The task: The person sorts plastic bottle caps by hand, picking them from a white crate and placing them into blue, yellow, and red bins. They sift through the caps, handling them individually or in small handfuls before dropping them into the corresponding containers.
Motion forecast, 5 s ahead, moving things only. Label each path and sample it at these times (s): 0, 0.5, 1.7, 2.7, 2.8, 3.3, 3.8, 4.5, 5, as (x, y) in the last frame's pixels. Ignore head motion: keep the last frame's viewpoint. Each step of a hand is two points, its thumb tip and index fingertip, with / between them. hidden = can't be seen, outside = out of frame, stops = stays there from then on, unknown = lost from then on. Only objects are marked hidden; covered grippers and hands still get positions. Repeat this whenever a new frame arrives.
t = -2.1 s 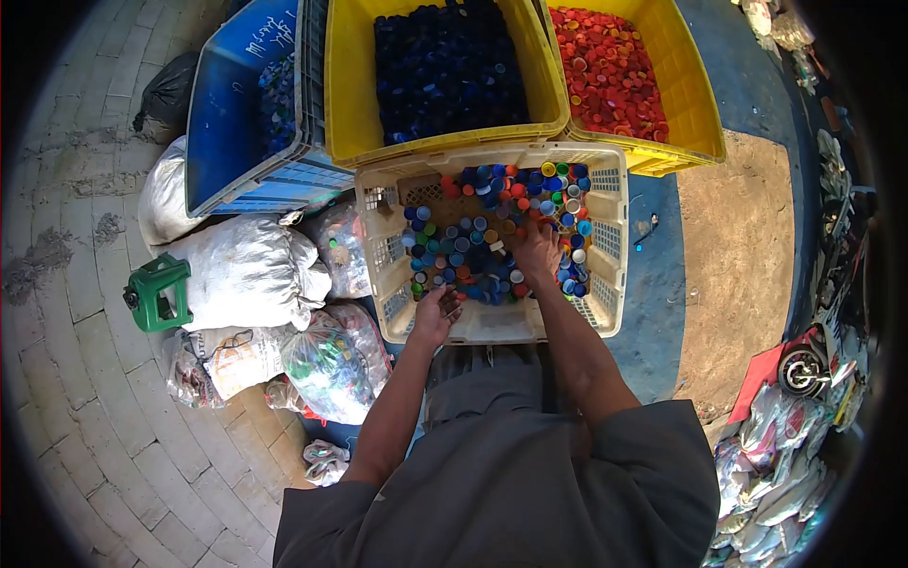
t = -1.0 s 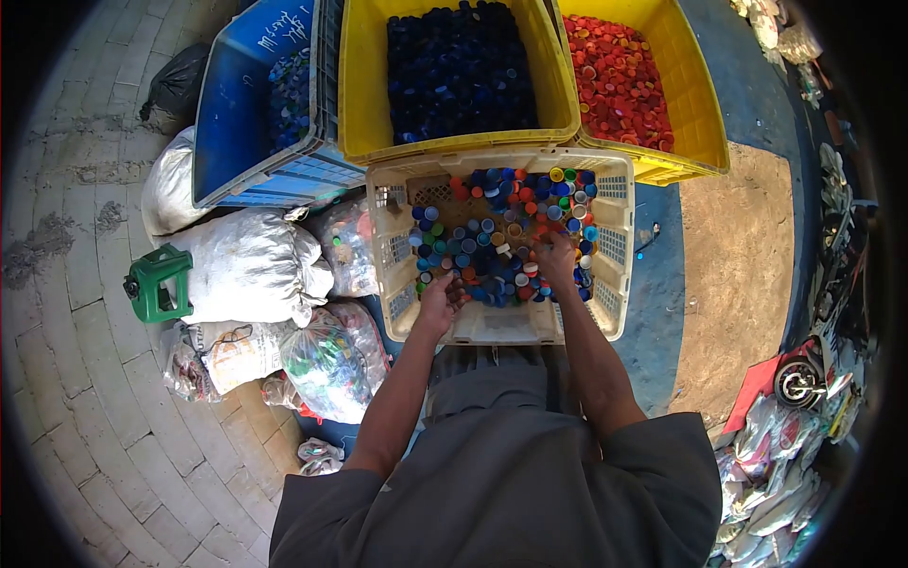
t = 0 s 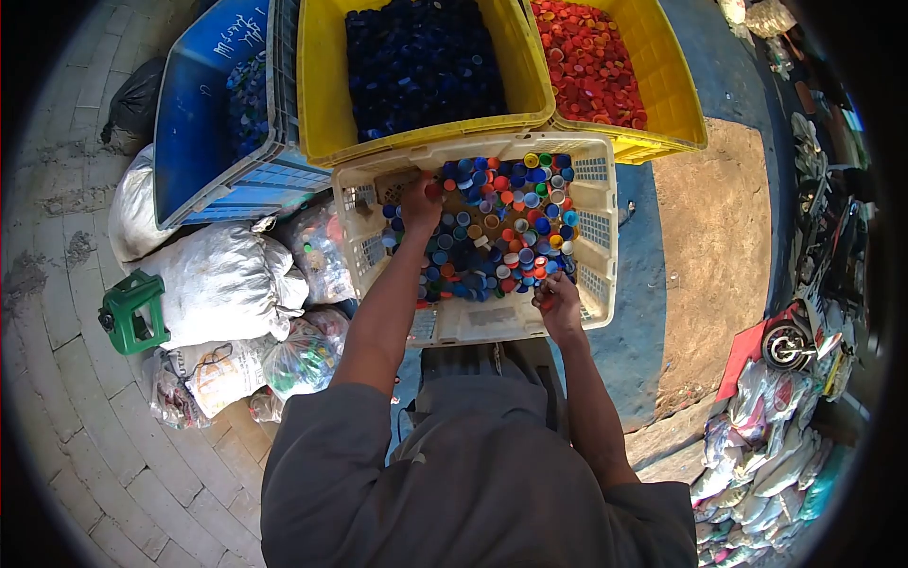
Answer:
handful of red caps: (431, 192) (417, 225) (417, 296) (502, 235) (505, 234) (511, 239) (505, 243) (498, 222) (516, 232)
handful of red caps: (546, 300) (513, 249) (473, 208) (572, 281) (573, 280) (567, 286) (560, 296) (557, 306) (567, 258)
left hand: (445, 197)/(434, 181) (434, 219)/(422, 213) (408, 277)/(416, 279) (507, 238)/(502, 226) (507, 238)/(502, 226) (514, 241)/(508, 230) (504, 249)/(507, 234) (510, 223)/(503, 224) (523, 224)/(530, 212)
right hand: (551, 281)/(551, 283) (504, 251)/(510, 251) (472, 188)/(468, 195) (592, 278)/(575, 253) (591, 277)/(575, 252) (580, 283)/(568, 258) (570, 294)/(562, 270) (567, 302)/(559, 280) (584, 247)/(569, 227)

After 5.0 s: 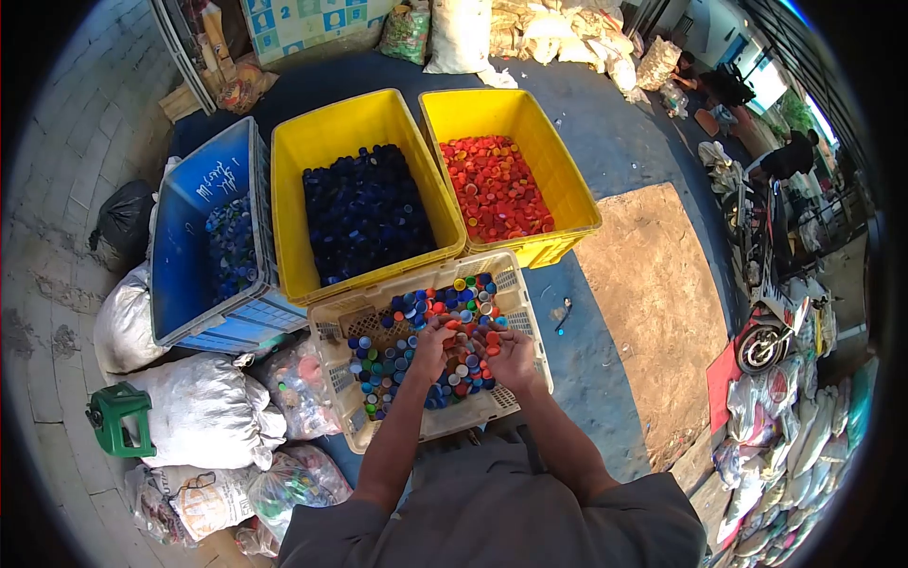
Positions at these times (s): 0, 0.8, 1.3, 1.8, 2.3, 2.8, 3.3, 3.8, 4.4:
handful of red caps: (450, 335) (514, 158) hidden hidden hidden hidden hidden hidden hidden
handful of red caps: (492, 345) (557, 158) hidden hidden hidden hidden hidden hidden hidden
handful of blue caps: hidden hidden hidden hidden hidden (492, 346) (525, 376) (527, 376) (501, 352)
left hand: (453, 328)/(457, 318) (502, 138)/(509, 160) (468, 232)/(481, 237) (425, 364)/(433, 366) (415, 390)/(420, 392) (448, 364)/(445, 365) (489, 330)/(488, 314) (490, 329)/(490, 315) (443, 365)/(433, 359)
right hand: (502, 333)/(490, 322) (570, 147)/(555, 150) (578, 231)/(566, 227) (506, 326)/(507, 320) (480, 338)/(476, 321) (486, 351)/(492, 336) (514, 379)/(521, 369) (517, 380)/(524, 370) (497, 341)/(493, 340)

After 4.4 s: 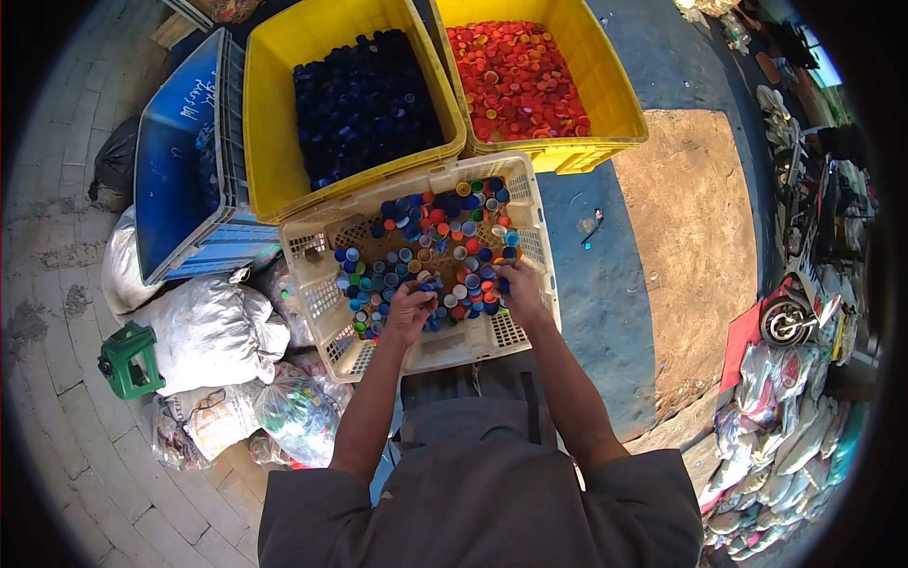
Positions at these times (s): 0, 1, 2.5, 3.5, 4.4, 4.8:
handful of blue caps: (424, 291) (375, 226) (419, 266) (451, 272) (354, 99) hidden
handful of blue caps: (504, 281) (492, 274) (476, 286) (516, 278) (390, 91) hidden
left hand: (430, 291)/(421, 282) (383, 220)/(375, 224) (431, 267)/(425, 262) (453, 252)/(455, 246) (323, 92)/(350, 82) (264, 173)/(286, 152)
right hand: (499, 267)/(496, 264) (481, 275)/(487, 277) (486, 283)/(478, 264) (526, 275)/(513, 262) (412, 81)/(396, 79) (449, 116)/(441, 103)

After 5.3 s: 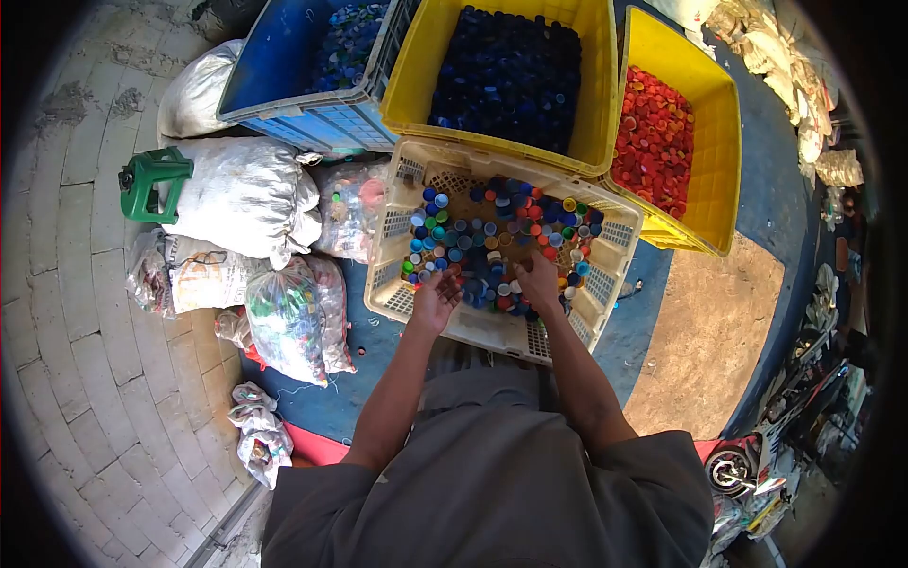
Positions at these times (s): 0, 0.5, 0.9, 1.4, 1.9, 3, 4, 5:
handful of light blue caps: hidden hidden hidden (477, 254) (467, 239) (476, 221) (493, 246) (378, 242)
handful of light blue caps: hidden hidden (495, 233) (526, 249) (544, 285) (541, 301) (534, 265) (424, 231)
left hand: (439, 272)/(449, 272) (414, 283)/(426, 282) (421, 280)/(431, 278) (487, 250)/(489, 248) (480, 241)/(468, 230) (487, 225)/(477, 213) (492, 235)/(499, 236) (351, 243)/(370, 226)
right hand: (518, 266)/(524, 258) (493, 239)/(486, 221) (494, 236)/(494, 220) (522, 250)/(521, 246) (552, 275)/(546, 275) (544, 290)/(542, 291) (542, 260)/(536, 242) (435, 229)/(418, 210)

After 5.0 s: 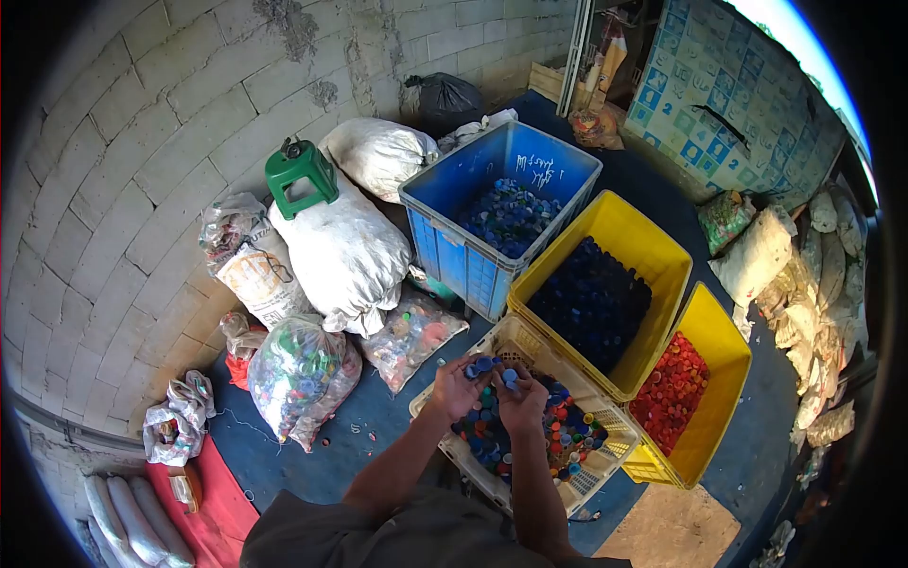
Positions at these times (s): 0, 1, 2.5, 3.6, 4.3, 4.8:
handful of dark blue caps: hidden hidden hidden hidden (510, 412) (465, 420)
handful of dark blue caps: hidden hidden hidden (528, 478) (525, 467) (506, 430)
left hand: (463, 356)/(481, 355) (452, 199)/(471, 207) (463, 408)/(467, 412) (494, 422)/(510, 419) (510, 419)/(515, 407) (466, 407)/(475, 413)
right hand: (520, 382)/(514, 365) (527, 245)/(553, 243) (517, 417)/(521, 402) (537, 477)/(535, 470) (534, 461)/(530, 457) (499, 435)/(513, 436)

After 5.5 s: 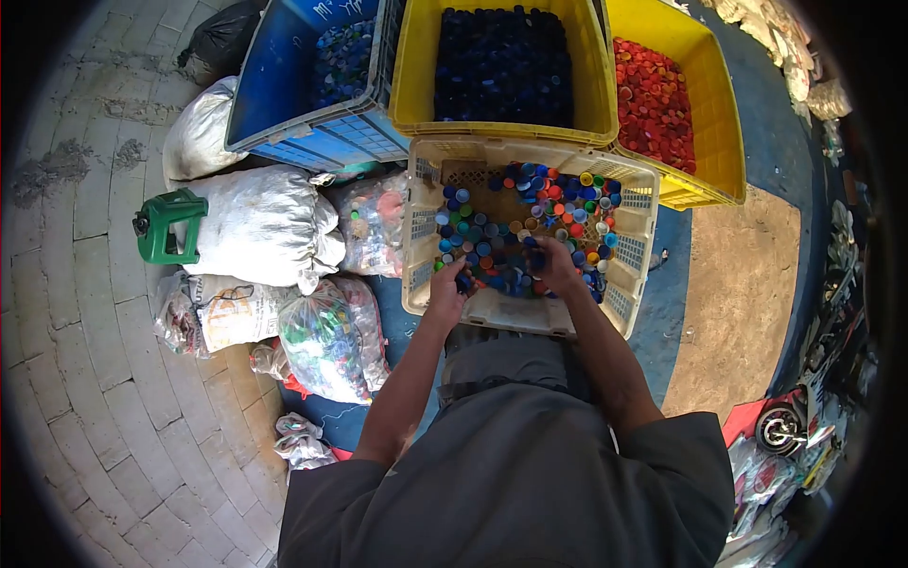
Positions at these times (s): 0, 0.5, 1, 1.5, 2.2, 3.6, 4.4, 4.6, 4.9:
handful of dark blue caps: (464, 281) (496, 254) (508, 262) (508, 256) (519, 176) hidden hidden hidden hidden
handful of dark blue caps: (536, 260) (567, 278) (573, 288) (558, 271) (562, 182) hidden hidden hidden hidden
small bunch of pale caps: hidden hidden hidden hidden hidden hidden (570, 230) (581, 244) (590, 280)
left hand: (460, 261)/(465, 265) (497, 264)/(492, 248) (512, 273)/(508, 254) (508, 240)/(512, 239) (507, 159)/(521, 158) (487, 258)/(495, 261) (503, 247)/(506, 251) (524, 234)/(517, 233) (540, 223)/(526, 209)
right hand: (538, 242)/(526, 239) (588, 280)/(564, 254) (590, 292)/(570, 264) (564, 255)/(556, 250) (580, 184)/(566, 169) (570, 239)/(571, 231) (566, 231)/(568, 221) (581, 242)/(581, 232) (598, 280)/(595, 265)

